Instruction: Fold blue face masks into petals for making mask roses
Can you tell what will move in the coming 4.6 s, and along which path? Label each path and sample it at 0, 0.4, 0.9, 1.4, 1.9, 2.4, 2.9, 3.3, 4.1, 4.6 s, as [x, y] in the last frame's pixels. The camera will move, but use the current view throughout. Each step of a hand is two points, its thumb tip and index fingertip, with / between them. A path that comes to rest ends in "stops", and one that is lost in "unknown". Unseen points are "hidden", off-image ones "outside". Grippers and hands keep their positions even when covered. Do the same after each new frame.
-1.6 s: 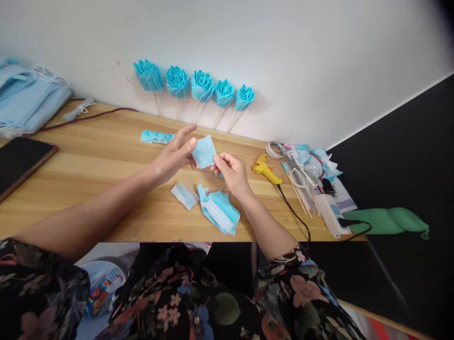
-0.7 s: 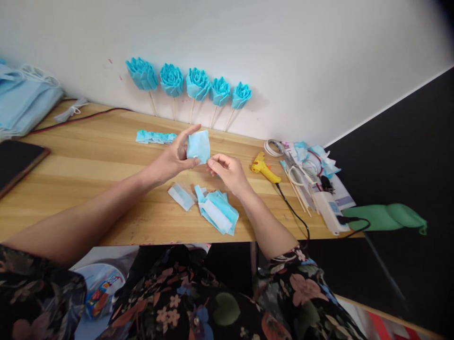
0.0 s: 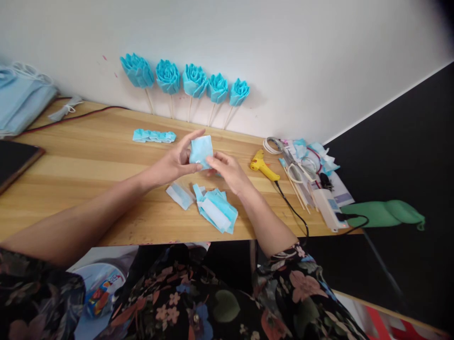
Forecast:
small blue and white mask piece: [201, 152] [207, 149] [215, 150] [214, 149] [211, 151] [213, 150] [211, 150] [212, 150] [214, 157] [215, 157]
left hand: [206, 169]/[207, 131] [202, 161]/[201, 130] [203, 160]/[201, 133] [203, 158]/[202, 157] [205, 159]/[201, 158] [197, 153]/[199, 153] [197, 158]/[196, 160] [198, 155]/[196, 157] [201, 160]/[197, 167] [201, 159]/[195, 169]

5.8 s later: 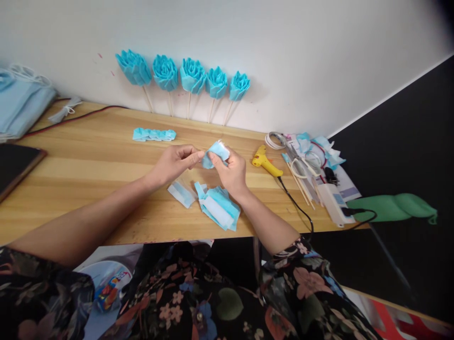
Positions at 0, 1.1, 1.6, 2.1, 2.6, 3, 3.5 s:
small blue and white mask piece: [217, 153] [215, 151] [215, 142] [210, 151] [206, 160] [209, 164] [208, 165]
left hand: [206, 154]/[193, 166] [202, 154]/[196, 158] [203, 159]/[198, 164] [196, 152]/[191, 160] [202, 156]/[192, 168] [202, 152]/[187, 167] [203, 157]/[198, 163]
right hand: [209, 152]/[214, 162] [219, 143]/[211, 153] [197, 164]/[205, 146] [231, 137]/[217, 147] [196, 164]/[196, 144] [201, 159]/[201, 160] [204, 156]/[207, 163]

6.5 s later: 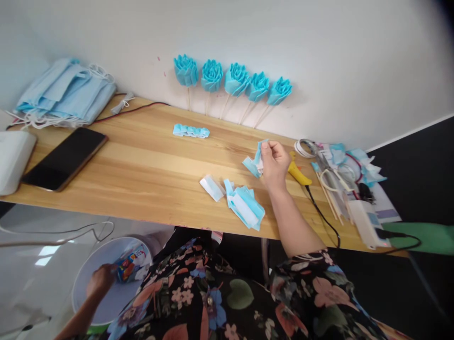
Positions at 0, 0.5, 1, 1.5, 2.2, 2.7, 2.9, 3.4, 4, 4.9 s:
small blue and white mask piece: [260, 157] [258, 158] [258, 159] [263, 165] [246, 152] [245, 152] [244, 152] [233, 141] [242, 157] [242, 152]
right hand: [265, 140]/[262, 150] [265, 141]/[259, 150] [269, 137]/[262, 145] [274, 139]/[263, 141] [269, 138]/[255, 143] [275, 137]/[263, 139] [265, 141]/[258, 138] [249, 157]/[247, 161] [258, 143]/[254, 137] [256, 144]/[256, 135]

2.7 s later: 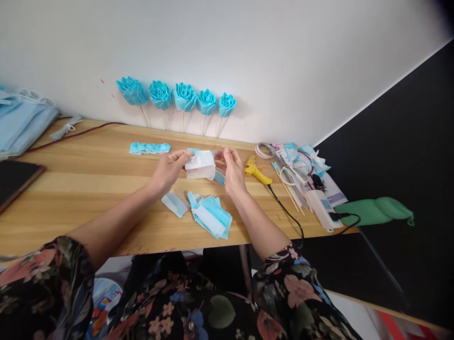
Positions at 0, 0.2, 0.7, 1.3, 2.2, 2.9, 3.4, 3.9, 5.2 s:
small blue and white mask piece: [200, 163] [200, 163] [188, 154] [199, 168] [199, 164] [192, 163] [195, 169] [198, 165] [204, 151]
left hand: [195, 152]/[190, 166] [194, 152]/[190, 166] [177, 141]/[182, 148] [195, 151]/[198, 163] [200, 166]/[199, 164] [197, 164]/[195, 142] [199, 166]/[197, 140] [192, 149]/[191, 137] [205, 167]/[201, 172]
right hand: [226, 146]/[219, 149] [216, 151]/[213, 148] [202, 168]/[203, 171] [210, 153]/[209, 147] [211, 154]/[213, 145] [220, 152]/[214, 148] [203, 163]/[203, 167] [207, 159]/[208, 164] [214, 153]/[215, 158]

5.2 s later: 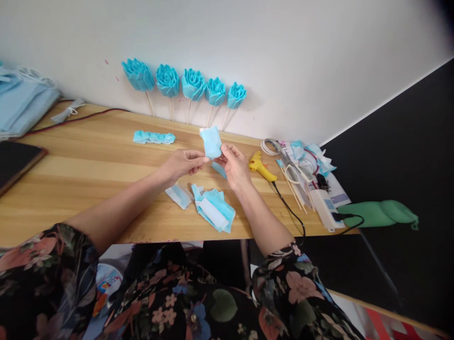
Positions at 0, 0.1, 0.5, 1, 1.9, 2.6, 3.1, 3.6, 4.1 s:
small blue and white mask piece: [211, 143] [210, 144] [211, 142] [205, 147] [199, 152] [205, 160] [209, 170] [208, 161] [212, 156]
left hand: [212, 160]/[206, 164] [211, 159]/[203, 164] [204, 155]/[195, 161] [192, 135]/[192, 138] [197, 142]/[194, 148] [209, 151]/[201, 157] [210, 162]/[208, 144] [205, 159]/[205, 138] [203, 155]/[202, 135]
right hand: [221, 145]/[221, 150] [221, 145]/[220, 151] [222, 144]/[222, 150] [216, 148]/[214, 154] [210, 155]/[210, 159] [217, 146]/[215, 138] [208, 156]/[204, 143] [217, 148]/[212, 140] [221, 145]/[219, 151]

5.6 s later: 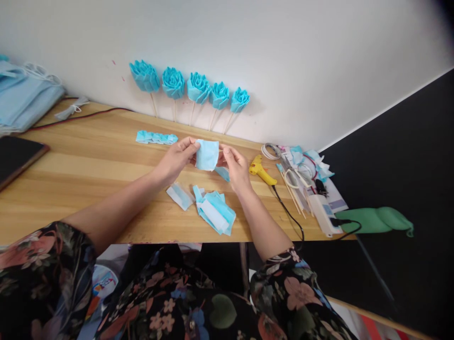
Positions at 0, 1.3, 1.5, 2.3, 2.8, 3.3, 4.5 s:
small blue and white mask piece: [207, 155] [204, 142] [205, 144] [208, 148] [215, 145] stops
left hand: [204, 143]/[199, 151] [205, 154]/[199, 135] [205, 155]/[201, 136] [208, 160]/[206, 136] [206, 153]/[202, 134] [212, 160]/[209, 163] [208, 160]/[207, 165]
right hand: [225, 146]/[216, 148] [216, 152]/[211, 160] [213, 157]/[212, 163] [215, 152]/[214, 158] [221, 149]/[221, 154] [217, 150]/[216, 156] [212, 154]/[211, 159]

